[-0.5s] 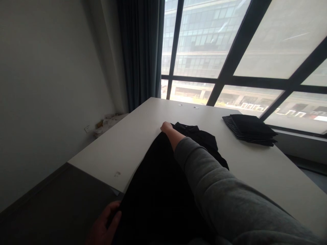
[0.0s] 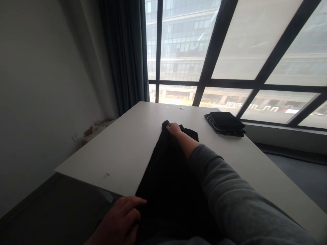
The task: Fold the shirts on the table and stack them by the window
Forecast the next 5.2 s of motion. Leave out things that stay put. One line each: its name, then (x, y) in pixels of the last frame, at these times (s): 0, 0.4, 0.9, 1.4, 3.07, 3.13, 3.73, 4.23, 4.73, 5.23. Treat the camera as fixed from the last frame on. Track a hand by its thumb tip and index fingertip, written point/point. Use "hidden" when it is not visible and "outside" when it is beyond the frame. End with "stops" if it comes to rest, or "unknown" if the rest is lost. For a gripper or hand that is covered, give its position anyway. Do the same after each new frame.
black collared shirt: (171, 180) (176, 174) (169, 166) (169, 161) (179, 159) (179, 159) (178, 157) (174, 155) (168, 161) (169, 158)
left hand: (131, 222)/(138, 224) (149, 205)/(157, 195) (152, 191)/(155, 174) (156, 196)/(162, 176) (225, 212)/(232, 208) (225, 211)/(234, 208) (221, 203)/(222, 202) (205, 194)/(202, 193) (166, 194)/(168, 193) (144, 196)/(156, 189)

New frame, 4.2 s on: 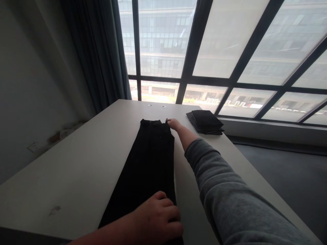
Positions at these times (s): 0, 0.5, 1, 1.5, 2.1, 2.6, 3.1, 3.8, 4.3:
black collared shirt: (148, 169) (143, 174) (142, 173) (144, 188) (149, 188) (152, 179) (152, 179) (152, 175) (152, 174)
left hand: (179, 231)/(176, 230) (133, 232)/(135, 232) (103, 239)/(120, 225) outside (121, 213)/(124, 204) (132, 189)/(135, 179) (139, 180)/(143, 168) (149, 129)/(144, 121) (148, 129)/(146, 125)
right hand: (166, 123)/(165, 123) (151, 131)/(152, 126) (152, 167)/(147, 161) outside/(153, 241) (174, 211)/(169, 207) (172, 196)/(170, 180) (164, 187)/(162, 172) (164, 131)/(165, 127) (164, 130)/(163, 125)

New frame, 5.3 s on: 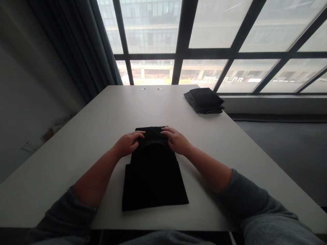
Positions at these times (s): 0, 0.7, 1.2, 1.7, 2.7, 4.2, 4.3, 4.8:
black collared shirt: (154, 167) (153, 174) (154, 177) (161, 207) (163, 166) (160, 169) stops
left hand: (138, 143)/(145, 138) (132, 216)/(140, 205) (129, 210)/(138, 204) (118, 219)/(126, 209) (162, 152)/(160, 144) (142, 163)/(142, 150) (140, 163)/(140, 150) (140, 155)/(138, 144)
right hand: (168, 140)/(159, 134) (179, 217)/(169, 202) (188, 199)/(171, 191) (205, 225)/(194, 217) (166, 153)/(163, 143) (176, 170)/(173, 153) (178, 170)/(176, 152) (180, 163)/(177, 147)

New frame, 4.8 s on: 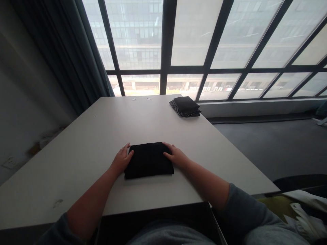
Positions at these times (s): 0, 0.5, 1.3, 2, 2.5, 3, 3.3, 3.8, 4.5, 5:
black collared shirt: (149, 161) (150, 161) (150, 157) (158, 89) (186, 102) stops
left hand: (132, 151)/(130, 144) (151, 147)/(150, 142) (141, 142)/(141, 144) (135, 144)/(136, 140) (136, 145)/(136, 140) (135, 144)/(135, 140) (135, 144)/(135, 139) (140, 158)/(140, 148) stops
right hand: (165, 154)/(162, 142) (162, 152)/(161, 138) (160, 142)/(151, 140) (167, 84)/(163, 79) (188, 104)/(191, 101) unknown

